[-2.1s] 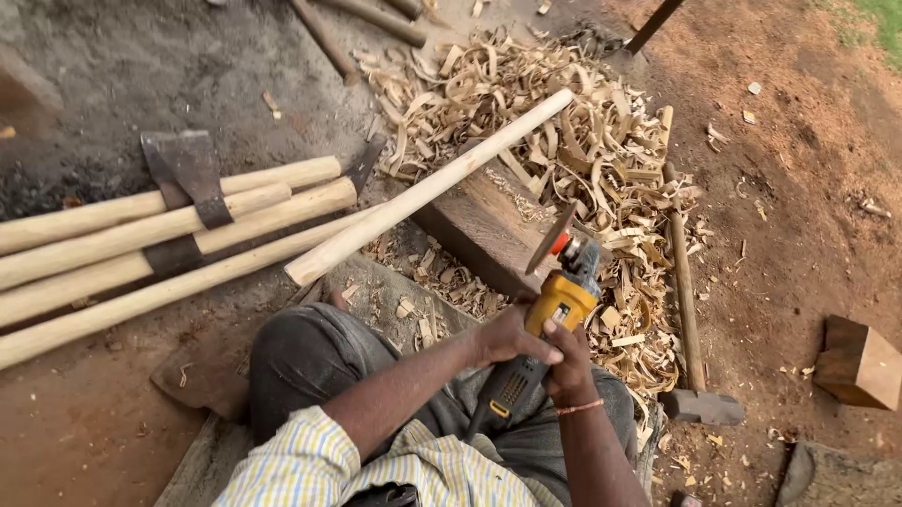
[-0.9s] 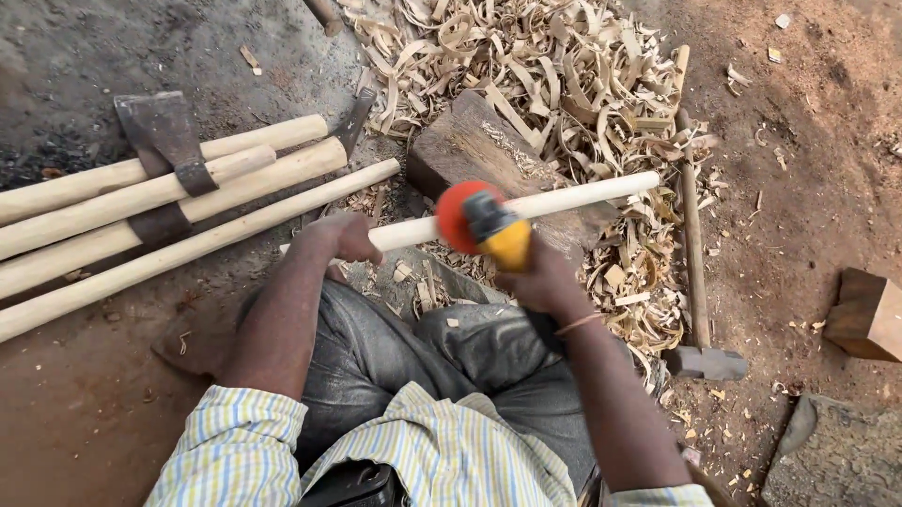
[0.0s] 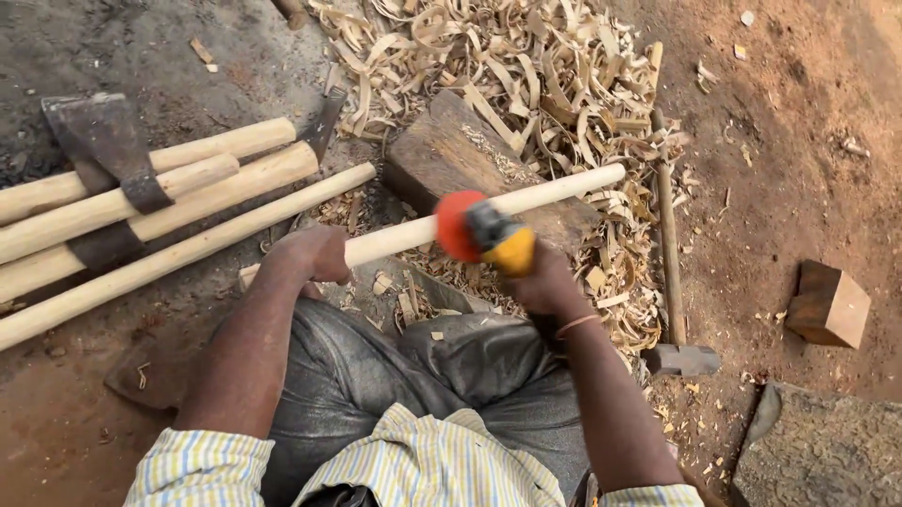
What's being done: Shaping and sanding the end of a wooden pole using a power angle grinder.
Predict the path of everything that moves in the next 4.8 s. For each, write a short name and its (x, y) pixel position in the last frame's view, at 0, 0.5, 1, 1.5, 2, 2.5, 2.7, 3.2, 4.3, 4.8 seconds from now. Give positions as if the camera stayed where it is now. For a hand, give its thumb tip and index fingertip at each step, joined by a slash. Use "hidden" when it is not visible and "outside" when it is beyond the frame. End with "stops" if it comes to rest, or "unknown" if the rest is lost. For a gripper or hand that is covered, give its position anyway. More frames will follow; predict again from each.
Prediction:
pale wooden pole: (430, 228) (429, 222) (428, 221) (422, 222) (419, 221) (419, 219) (418, 221) (416, 219) stops
yellow angle grinder with orange disc: (513, 253) (468, 264) (474, 258) (540, 231) (554, 228) (509, 238) (553, 219) (522, 235) (467, 255) (496, 235)
right hand: (503, 282)/(518, 244) (467, 294)/(482, 249) (472, 288)/(480, 243) (528, 260)/(541, 227) (536, 259)/(556, 224) (489, 257)/(521, 233) (535, 246)/(546, 214) (505, 260)/(520, 230) (465, 288)/(472, 239) (478, 264)/(499, 223)

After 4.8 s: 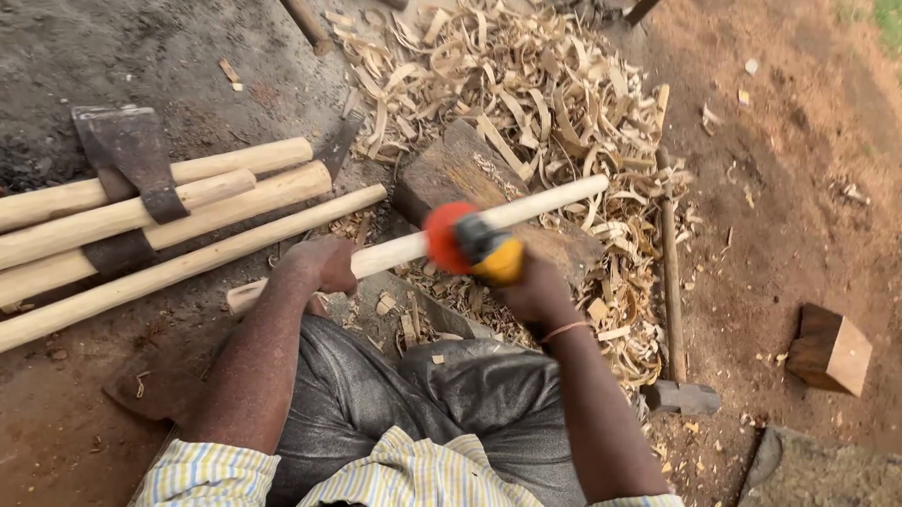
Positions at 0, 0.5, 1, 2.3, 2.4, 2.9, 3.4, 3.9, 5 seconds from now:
yellow angle grinder with orange disc: (500, 263) (551, 245) (545, 248) (555, 245) (535, 247) (556, 244) (524, 252) (484, 270) (482, 265)
right hand: (481, 292)/(504, 252) (533, 272)/(545, 234) (530, 278)/(540, 249) (539, 275)/(552, 247) (513, 275)/(526, 241) (540, 270)/(550, 236) (503, 281)/(511, 238) (480, 295)/(490, 262) (478, 283)/(491, 252)

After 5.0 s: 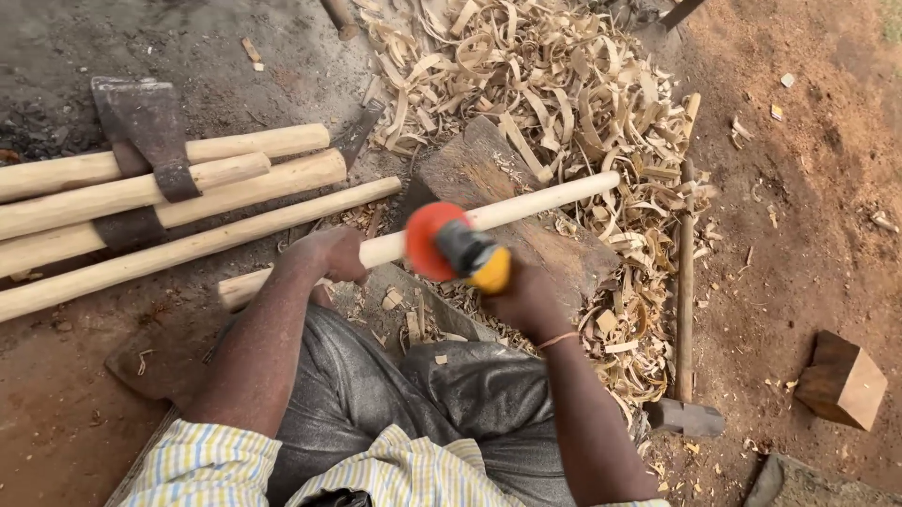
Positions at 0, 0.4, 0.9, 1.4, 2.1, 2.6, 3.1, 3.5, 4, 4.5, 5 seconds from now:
pale wooden pole: (419, 238) (416, 237) (417, 239) (416, 237) (415, 239) (412, 240) (407, 241) (407, 240) (403, 239) (397, 241) (395, 238)
yellow angle grinder with orange disc: (490, 272) (560, 247) (547, 254) (516, 263) (532, 261) (496, 273) (486, 278) (559, 244) (545, 252) (511, 259) (486, 269)
left hand: (356, 285)/(351, 265) (362, 285)/(363, 255) (360, 285)/(361, 258) (358, 285)/(363, 261) (361, 284)/(364, 254) (357, 286)/(361, 255) (357, 288)/(354, 261) (356, 279)/(355, 260) (359, 279)/(362, 256) (362, 285)/(359, 252) (364, 287)/(355, 242)
right hand: (485, 290)/(500, 258) (544, 274)/(554, 243) (526, 279)/(533, 243) (498, 291)/(510, 259) (498, 278)/(516, 250) (484, 306)/(493, 267) (476, 308)/(484, 269) (542, 274)/(556, 246) (526, 280)/(536, 247) (492, 288)/(502, 255) (482, 294)/(491, 256)

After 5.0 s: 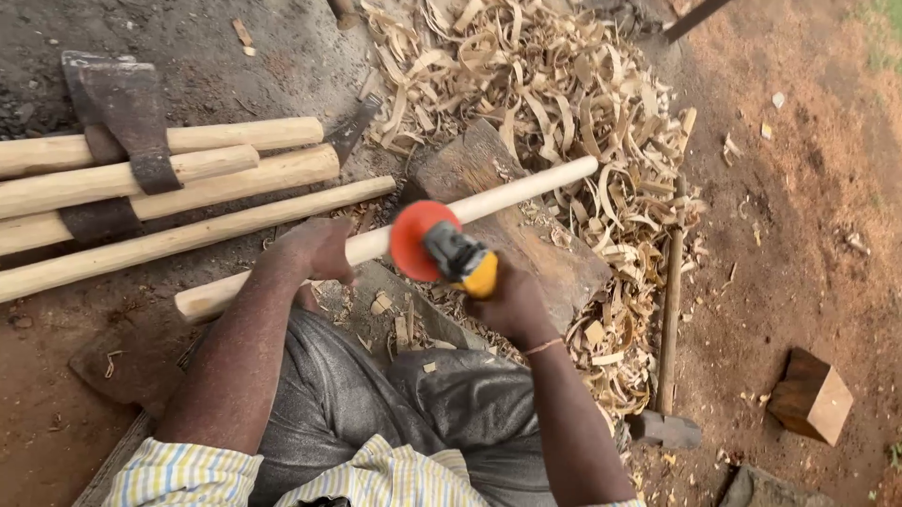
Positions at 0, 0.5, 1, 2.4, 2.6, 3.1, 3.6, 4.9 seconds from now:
pale wooden pole: (386, 238) (388, 235) (385, 233) outside (494, 56) (274, 302) (288, 350) (368, 262)
yellow angle grinder with orange disc: (479, 276) (532, 249) (553, 237) (591, 347) (595, 359) (601, 359) (603, 364) (557, 279)
left hand: (352, 288)/(343, 240) (352, 280)/(347, 248) (358, 278)/(350, 248) outside outside outside (303, 407)/(259, 330) (339, 283)/(344, 264)
right hand: (474, 302)/(484, 263) (508, 274)/(519, 246) (538, 263)/(551, 240) (594, 359)/(577, 340) (597, 367)/(578, 337) (600, 370)/(581, 340) (603, 373)/(585, 341) (536, 303)/(550, 264)

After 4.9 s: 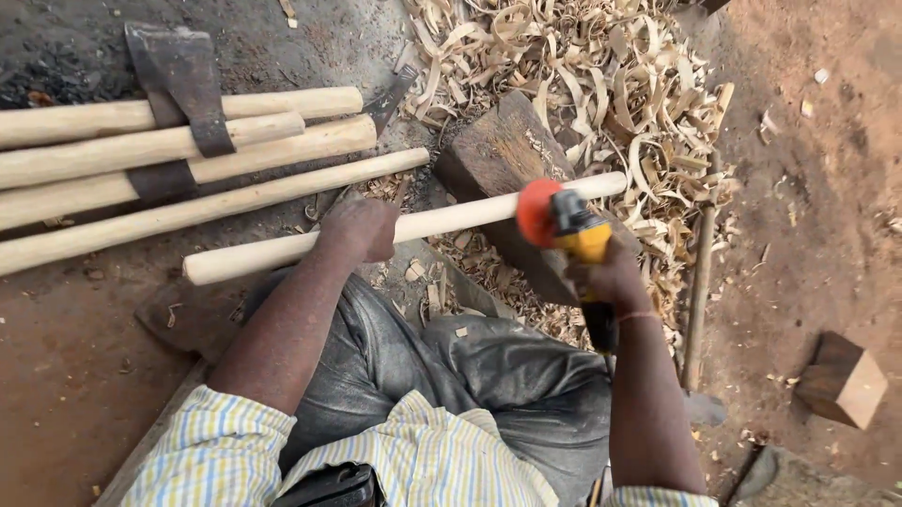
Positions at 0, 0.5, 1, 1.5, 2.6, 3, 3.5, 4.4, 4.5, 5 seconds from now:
pale wooden pole: (406, 227) (402, 223) (391, 227) (390, 227) (384, 230) (377, 231) (376, 229) (363, 230) stops
yellow angle grinder with orange disc: (586, 246) (534, 247) (509, 258) (553, 242) (645, 243) (548, 251) (603, 234) (533, 248) (574, 240) (519, 254)
left hand: (379, 245)/(383, 229) (375, 251)/(379, 229) (383, 260)/(387, 233) (393, 259)/(381, 230) (393, 255)/(387, 226) (395, 259)/(384, 232) (378, 245)/(387, 225) (386, 251)/(396, 210) (382, 253)/(386, 227) (374, 243)/(380, 216)
right hand: (565, 269)/(579, 233) (509, 273)/(527, 234) (505, 285)/(525, 238) (520, 257)/(534, 227) (623, 270)/(642, 250) (537, 279)/(554, 236) (585, 261)/(600, 235) (522, 275)/(542, 242) (550, 262)/(564, 236) (519, 290)/(526, 252)

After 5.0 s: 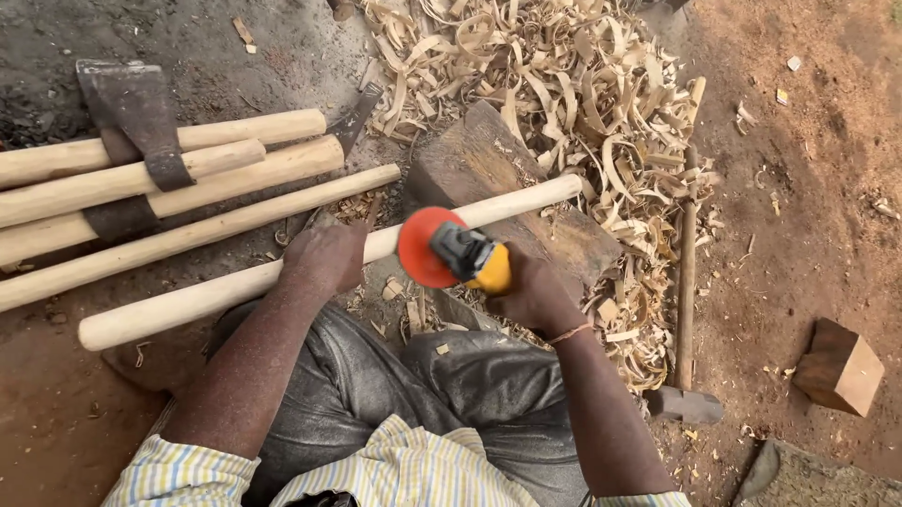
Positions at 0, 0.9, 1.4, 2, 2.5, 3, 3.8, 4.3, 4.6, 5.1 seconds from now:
pale wooden pole: (333, 258) (328, 261) (318, 262) (312, 263) (313, 258) (320, 257) (310, 264) stops
yellow angle grinder with orange disc: (490, 269) (576, 234) (554, 239) (544, 245) (499, 252) (524, 246) (506, 265) (519, 252) (545, 241) (504, 256)
left hand: (343, 268)/(348, 240) (350, 273)/(355, 255) (347, 278)/(351, 256) (347, 277)/(351, 252) (346, 273)/(352, 254) (364, 279)/(361, 241) (349, 281)/(354, 256) (365, 289)/(358, 246) (353, 275)/(352, 252) (355, 277)/(349, 253)
right hand: (492, 305)/(498, 267) (560, 259)/(576, 233) (537, 264)/(544, 239) (524, 264)/(536, 239) (491, 283)/(498, 239) (503, 266)/(527, 237) (501, 295)/(512, 254) (505, 278)/(518, 244) (523, 266)/(536, 239) (492, 284)/(502, 246)

